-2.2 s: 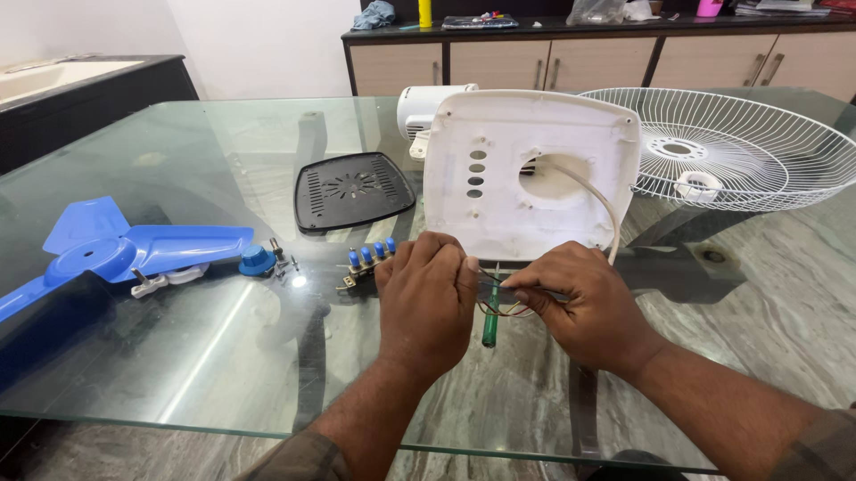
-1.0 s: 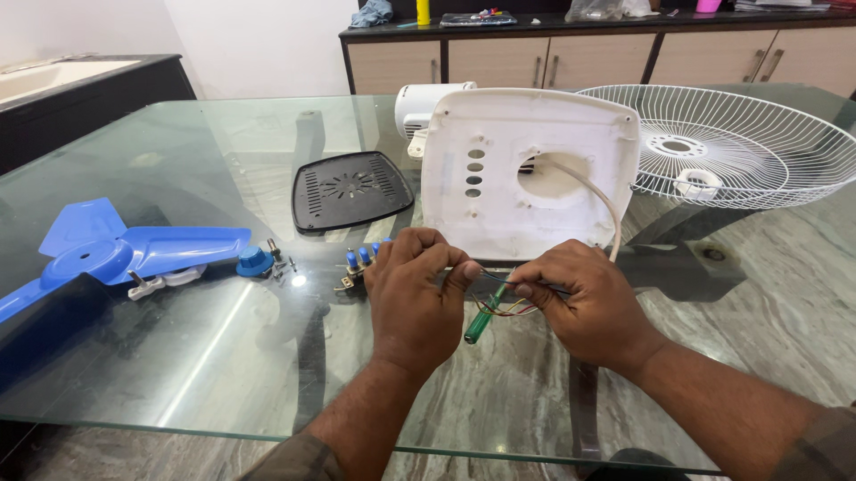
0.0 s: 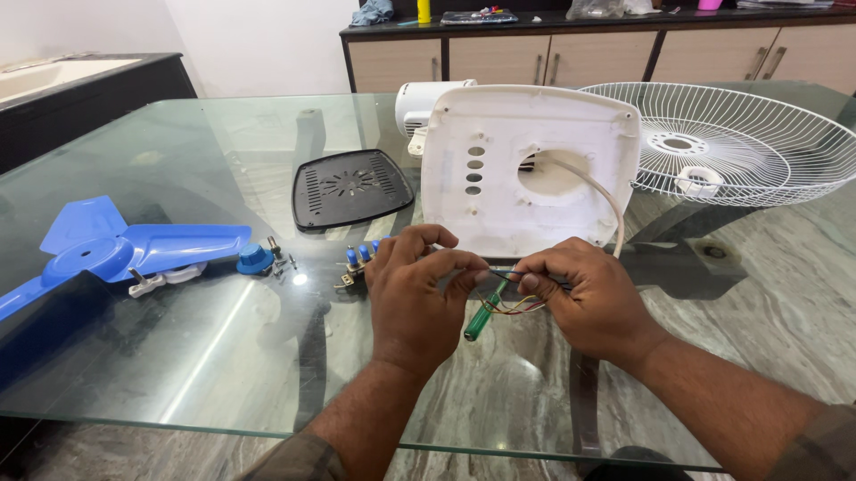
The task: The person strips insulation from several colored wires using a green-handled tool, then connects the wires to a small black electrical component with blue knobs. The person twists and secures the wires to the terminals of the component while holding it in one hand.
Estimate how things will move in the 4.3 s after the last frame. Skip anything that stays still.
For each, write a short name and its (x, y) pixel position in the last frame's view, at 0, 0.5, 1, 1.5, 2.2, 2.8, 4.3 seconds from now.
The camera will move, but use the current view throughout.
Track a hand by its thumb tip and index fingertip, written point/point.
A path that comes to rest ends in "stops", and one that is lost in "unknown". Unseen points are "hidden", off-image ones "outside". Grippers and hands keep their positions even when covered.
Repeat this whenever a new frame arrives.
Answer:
left hand: (484, 274)/(478, 271) (480, 266)/(470, 273) (460, 248)/(452, 284) (495, 273)/(479, 276) (467, 251)/(457, 280) (485, 267)/(475, 276) (458, 254)/(446, 237)

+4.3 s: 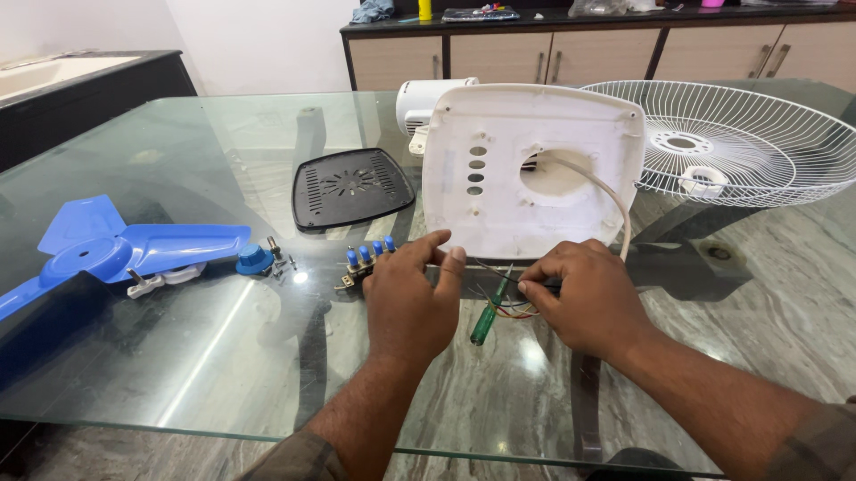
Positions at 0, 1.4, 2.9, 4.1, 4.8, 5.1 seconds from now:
left hand: (459, 254)/(447, 238) (466, 262)/(468, 237) (488, 271)/(475, 284) (445, 234)/(438, 283) (510, 282)/(495, 257) (512, 295)/(502, 275)
right hand: (524, 287)/(530, 288) (523, 281)/(529, 283) (505, 299)/(514, 293) (519, 293)/(511, 262) (518, 303)/(522, 301) (509, 302)/(515, 295)

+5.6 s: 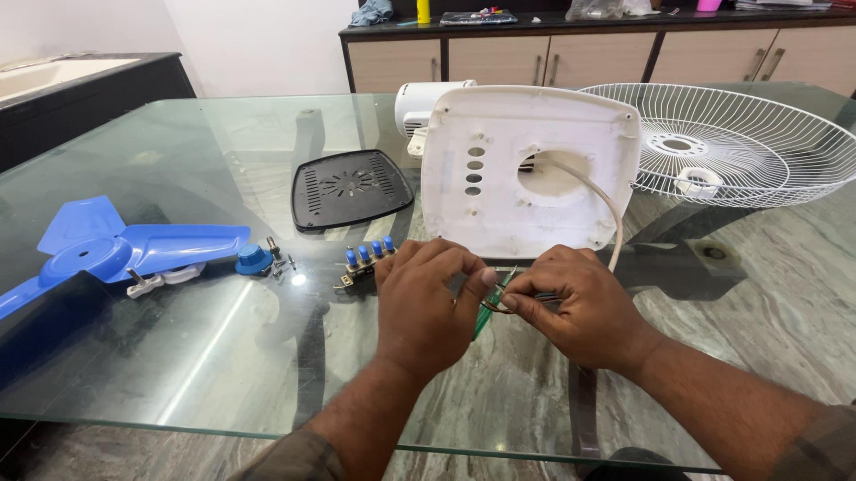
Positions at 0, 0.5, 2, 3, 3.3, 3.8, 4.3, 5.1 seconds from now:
green-handled screwdriver: (488, 307) (488, 307) (488, 307) (491, 281) (487, 289) (495, 281) (473, 288) (450, 261)
bundle of colored wires: (512, 301) (511, 301) (505, 293) (529, 289) (532, 289) (548, 253) (536, 276) (543, 290)
left hand: (493, 273)/(478, 283) (488, 270)/(479, 276) (451, 234)/(440, 256) (497, 289)/(485, 291) (550, 325)/(549, 332) (540, 285)/(518, 276) (490, 294)/(471, 278) (502, 309)/(489, 294)
right hand: (504, 307)/(508, 308) (506, 307)/(511, 306) (505, 298)/(506, 282) (535, 300)/(528, 270) (547, 278)/(546, 272) (556, 260)/(543, 242) (552, 275)/(545, 260) (572, 264)/(565, 243)

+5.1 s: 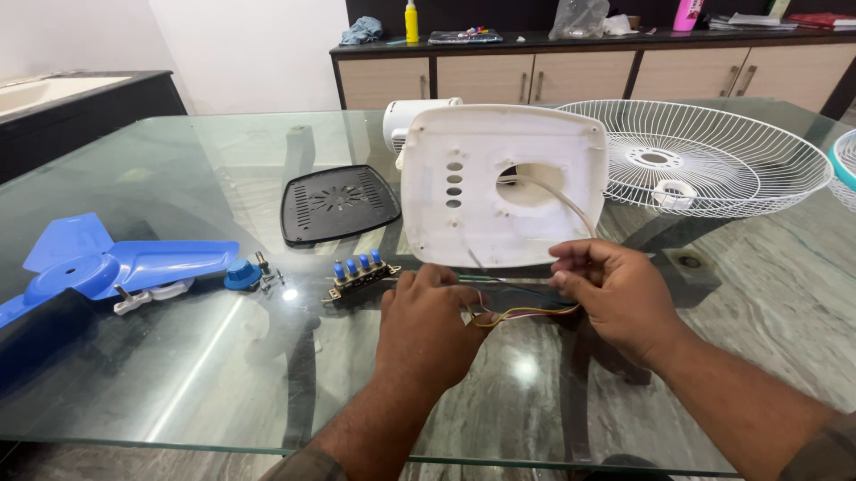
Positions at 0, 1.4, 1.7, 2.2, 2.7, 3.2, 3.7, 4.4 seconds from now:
bundle of colored wires: (531, 305) (507, 292) (508, 294) (507, 291) (505, 292) (507, 295) stops
left hand: (491, 324)/(478, 310) (479, 303)/(461, 311) (455, 300)/(454, 274) (457, 286)/(447, 283) (457, 279)/(437, 287) (469, 295)/(440, 288) (455, 278)/(424, 262) (480, 317)/(459, 320)
right hand: (559, 279)/(551, 258) (537, 302)/(543, 296) (537, 317)/(537, 283) (533, 306)/(539, 295) (527, 312)/(531, 296) (530, 304)/(535, 300) (530, 308)/(531, 289) (527, 308)/(525, 291)

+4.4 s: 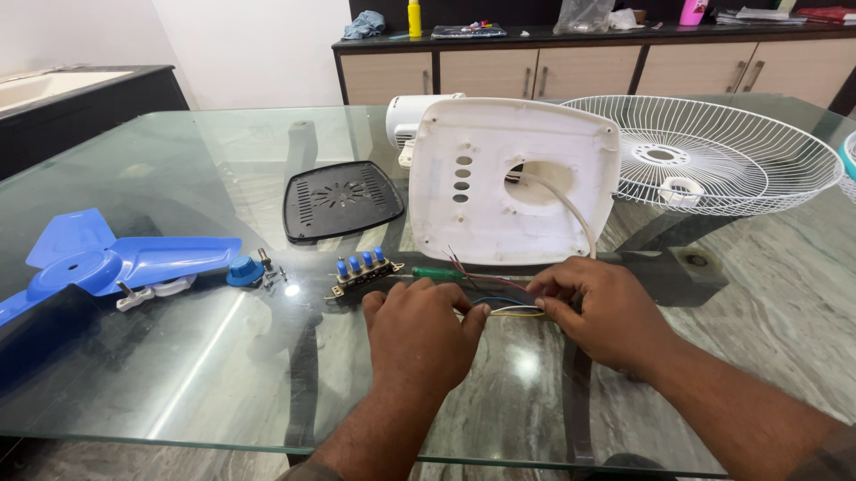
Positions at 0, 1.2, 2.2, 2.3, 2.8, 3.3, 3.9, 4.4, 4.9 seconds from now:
bundle of colored wires: (515, 297) (517, 279) (514, 305) (517, 300) (533, 281) (547, 282) (534, 289) (526, 287) (523, 291)
black switch block with blue knobs: (362, 273) (362, 273) (362, 273) (366, 268) (407, 244) (501, 291) (495, 284) (466, 257) (477, 268)
left hand: (486, 314)/(464, 316) (466, 294)/(441, 249) (432, 288)/(403, 263) (383, 282)/(358, 243) (403, 263)/(393, 236) (477, 304)/(479, 278) (499, 317)/(481, 268) (467, 282)/(454, 253) (478, 296)/(461, 263)
right hand: (533, 305)/(531, 288) (543, 299)/(551, 289) (502, 326)/(506, 316) (509, 318)/(515, 314) (541, 278)/(538, 286) (552, 272)/(540, 283) (537, 295)/(525, 301) (545, 273)/(529, 254) (536, 286)/(522, 282)

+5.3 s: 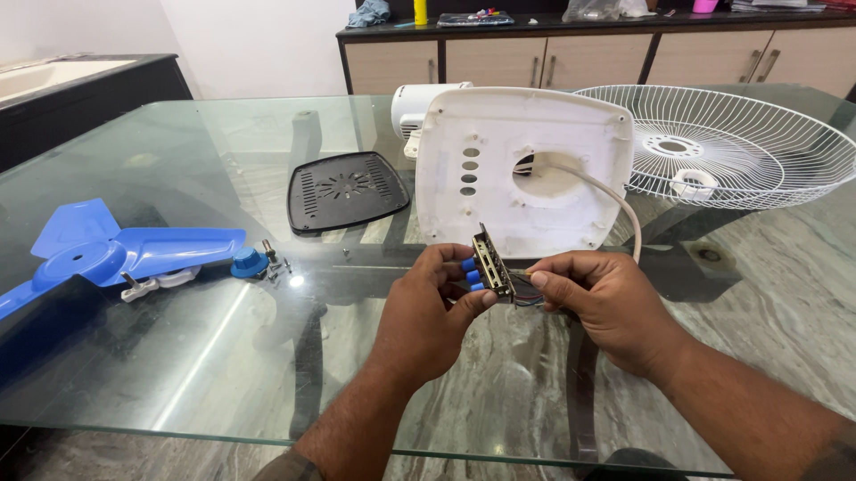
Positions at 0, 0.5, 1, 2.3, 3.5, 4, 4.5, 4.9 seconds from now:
bundle of colored wires: (528, 286) (528, 287) (528, 292) (528, 298) stops
black switch block with blue knobs: (487, 266) (489, 268) (493, 272) (500, 286) (499, 282) (499, 282) (499, 279) (496, 273)
left hand: (492, 295)/(469, 260) (493, 297)/(472, 262) (500, 300)/(476, 266) (531, 324)/(497, 288) (516, 308)/(487, 294) (510, 304)/(490, 297) (505, 308)/(494, 300) (504, 310)/(499, 300)
right hand: (539, 278)/(524, 277) (537, 280)/(523, 279) (534, 286)/(522, 286) (522, 308)/(519, 305) (522, 311)/(516, 310) (522, 312)/(516, 308) (520, 311)/(512, 308) (516, 311)/(509, 309)

